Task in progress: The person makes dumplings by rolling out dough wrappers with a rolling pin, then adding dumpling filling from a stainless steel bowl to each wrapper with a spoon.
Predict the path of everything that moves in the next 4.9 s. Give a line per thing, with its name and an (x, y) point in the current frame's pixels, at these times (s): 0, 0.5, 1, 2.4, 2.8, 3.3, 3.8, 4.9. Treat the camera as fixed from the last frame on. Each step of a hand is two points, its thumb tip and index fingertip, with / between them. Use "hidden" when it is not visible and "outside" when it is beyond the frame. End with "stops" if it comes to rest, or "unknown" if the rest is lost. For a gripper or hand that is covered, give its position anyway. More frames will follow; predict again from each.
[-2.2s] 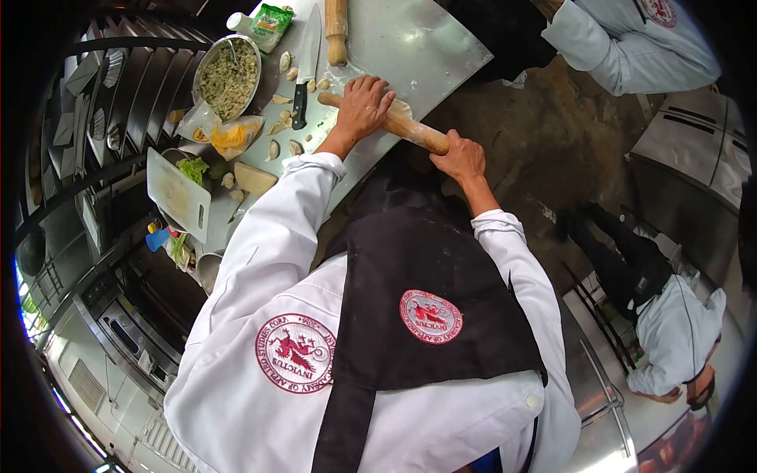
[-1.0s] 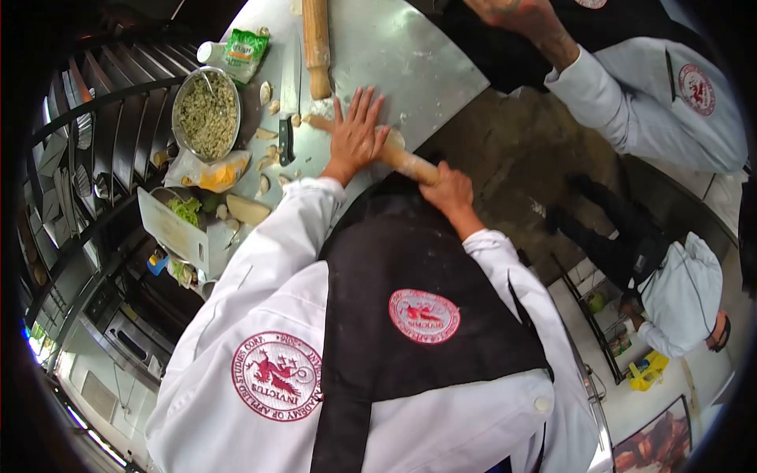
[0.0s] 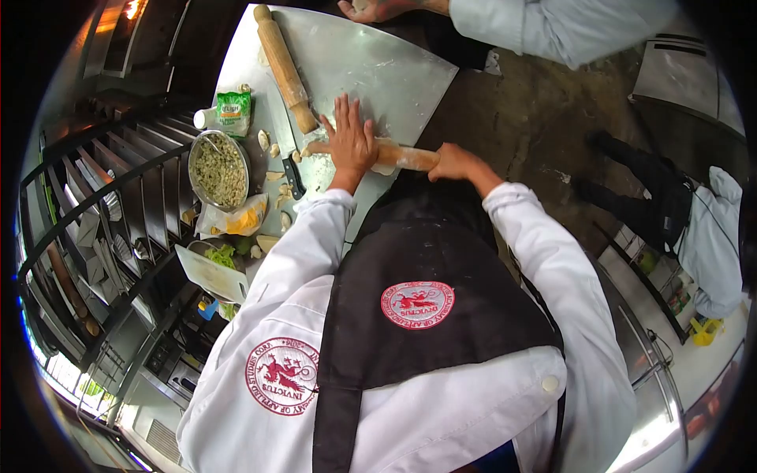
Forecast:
floured wooden rolling pin: (381, 153) (383, 156) (377, 168) (378, 157) (375, 170) (424, 127) (383, 72) (362, 83)
right hand: (431, 175)/(441, 168) (434, 180)/(443, 173) (428, 183)/(437, 176) (422, 185)/(435, 177) (419, 190)/(430, 184) (457, 175)/(477, 168) (426, 107)/(449, 94) (381, 153)/(376, 147)

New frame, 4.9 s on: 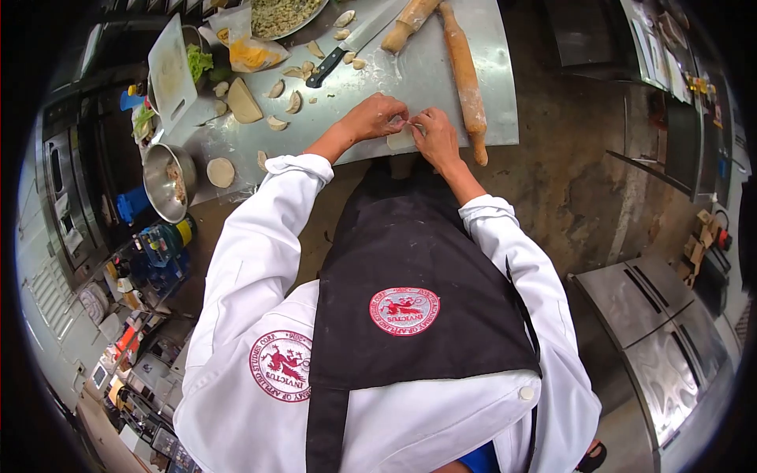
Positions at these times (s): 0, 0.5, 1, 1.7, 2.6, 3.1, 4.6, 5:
round dough wrapper: (401, 138) (397, 137) (384, 154) (332, 195) (275, 241) (213, 231) (239, 196) (241, 189)
left hand: (402, 122)/(403, 118) (373, 121)/(377, 115) (338, 101)/(375, 113) (260, 185)/(316, 180) (219, 270)/(234, 239) (165, 251)/(176, 233) (198, 191)/(221, 169) (200, 181)/(223, 160)
right hand: (412, 128)/(414, 120) (398, 133)/(402, 128) (367, 150)/(374, 143) (310, 204)/(294, 177) (295, 279)/(291, 271) (204, 250)/(209, 234) outside (297, 4)/(304, 0)

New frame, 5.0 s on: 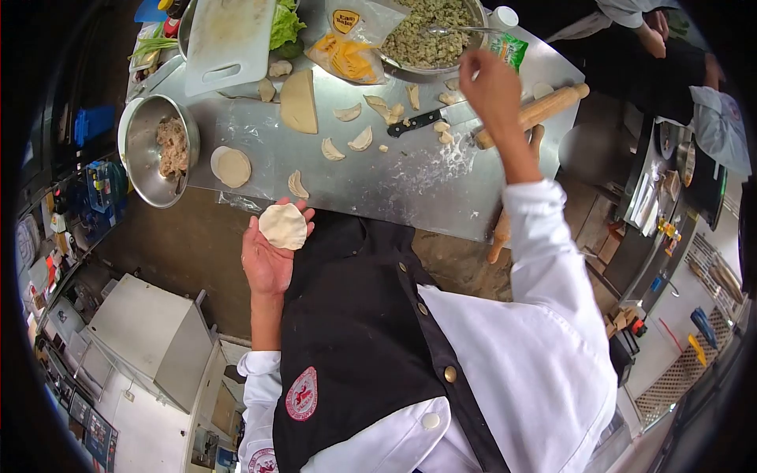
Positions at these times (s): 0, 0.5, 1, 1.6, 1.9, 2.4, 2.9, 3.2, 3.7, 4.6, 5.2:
round dough wrapper: (283, 226) (281, 226) (279, 237) (279, 246) (279, 250) (281, 247) (281, 247) (282, 248) (273, 245) (302, 204) (390, 138)
metal spoon: (464, 30) (464, 30) (464, 30) (448, 32) (456, 33) (448, 55) (444, 56) (441, 57) (436, 58) (452, 60) (461, 101)
right hand: (461, 63)/(466, 62) (425, 106)/(425, 99) (449, 53)/(451, 50) (472, 33)/(468, 30) (469, 32)/(473, 34) (455, 58)/(452, 52) (332, 113)/(313, 109) (296, 118)/(282, 112) (284, 108)/(285, 105) (451, 77)/(456, 71) (471, 110)/(467, 104)

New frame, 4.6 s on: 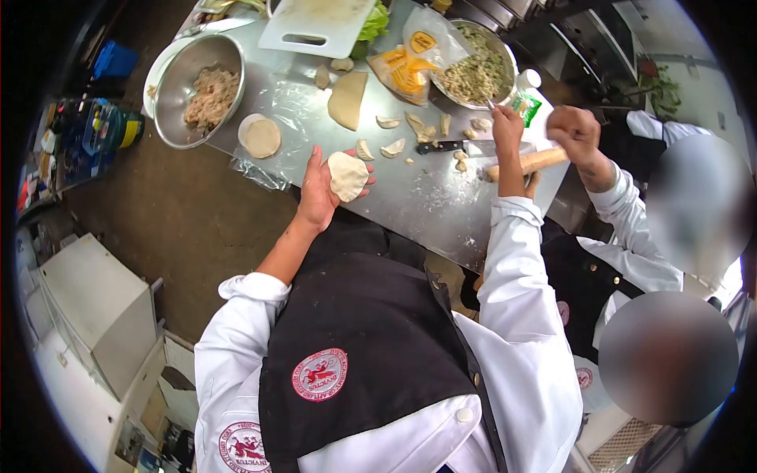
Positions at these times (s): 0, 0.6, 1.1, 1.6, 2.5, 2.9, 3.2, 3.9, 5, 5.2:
round dough wrapper: (347, 176) (433, 145) (458, 177) (451, 191) (434, 183) (394, 184) (387, 180) (436, 161) (420, 164) (439, 149)
metal spoon: (488, 101) (493, 132) (477, 193) (470, 204) (485, 170) (484, 98) (476, 100) (482, 105) (492, 96) (506, 100)
left hand: (313, 146)/(360, 153) (400, 105)/(444, 126) (441, 135)/(475, 163) (429, 143)/(469, 172) (402, 141)/(451, 161) (353, 148)/(409, 162) (344, 145)/(402, 158) (404, 118)/(451, 141) (397, 123)/(438, 144) (411, 105)/(453, 130)
right hand: (485, 113)/(488, 110) (499, 140)/(495, 136) (486, 208)/(482, 201) (479, 221)/(476, 214) (497, 189)/(493, 182) (493, 102)/(493, 98) (488, 102)/(488, 100) (497, 103)/(495, 103) (502, 105)/(500, 106) (514, 106)/(509, 102)

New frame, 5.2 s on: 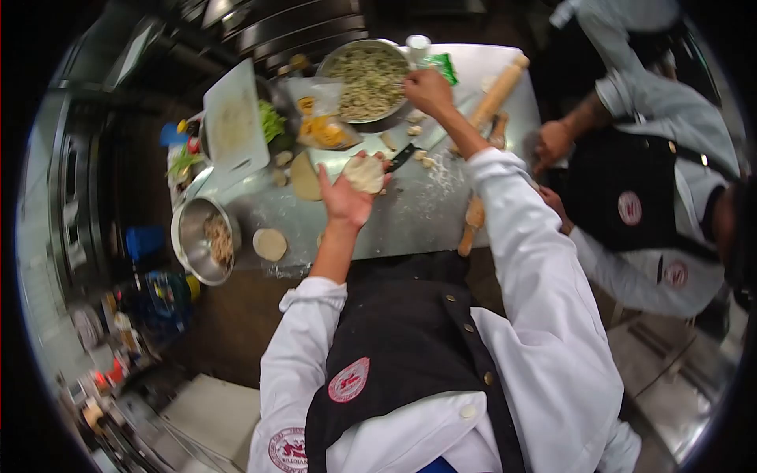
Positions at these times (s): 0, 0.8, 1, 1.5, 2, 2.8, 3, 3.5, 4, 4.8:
round dough wrapper: (364, 174) (373, 160) (374, 164) (345, 201) (314, 221) (339, 216) (335, 223) (337, 236) (345, 237) (367, 266)
metal spoon: (397, 85) (391, 162) (394, 154) (374, 93) (380, 98) stops
left hand: (316, 163)/(365, 151) (316, 163)/(368, 135) (317, 167)/(368, 138) (292, 207)/(339, 175) (264, 230)/(303, 194) (320, 235)/(331, 185) (364, 250)/(324, 189) (358, 254)/(326, 200) (375, 261)/(330, 209) (387, 285)/(370, 227)
right hand: (407, 84)/(405, 82) (417, 177)/(406, 165) (425, 176)/(416, 164) (399, 95)/(393, 88) (361, 232)/(341, 231) (373, 222)/(373, 216) (373, 230)/(374, 223) (380, 253)/(379, 234) (370, 248)/(377, 213) (400, 263)/(373, 252)

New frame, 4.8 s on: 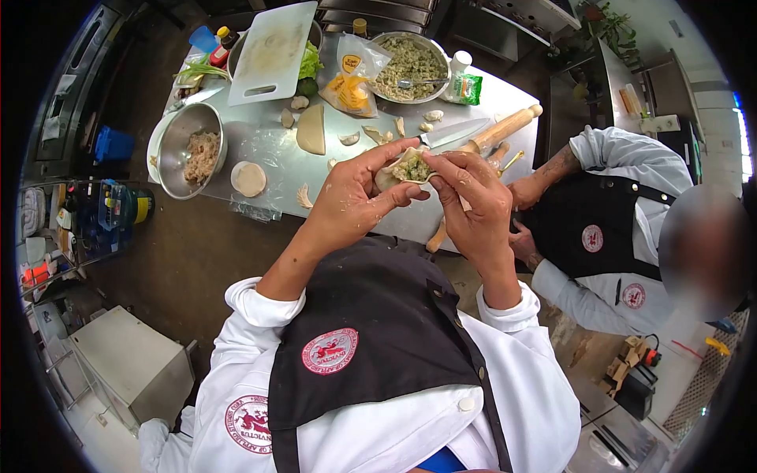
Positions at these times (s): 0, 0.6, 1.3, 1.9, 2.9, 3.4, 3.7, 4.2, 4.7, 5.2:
round dough wrapper: (407, 171) (407, 182) (411, 191) (415, 202) (425, 224) (427, 215) (425, 215) (423, 210) (425, 199) (437, 187)
left hand: (419, 194)/(418, 144) (417, 197)/(419, 166) (424, 199)/(431, 175) (428, 212)/(430, 194) (426, 235)/(439, 213) (437, 228)/(440, 208) (436, 223)/(440, 206) (424, 222)/(435, 163) (430, 213)/(435, 144) (429, 201)/(438, 170)
right hand: (436, 179)/(429, 153) (429, 189)/(426, 166) (435, 195)/(444, 164) (440, 207)/(449, 182) (447, 233)/(448, 203) (452, 222)/(448, 207) (445, 226)/(443, 208) (442, 222)/(434, 201) (447, 209)/(443, 192) (456, 202)/(464, 183)

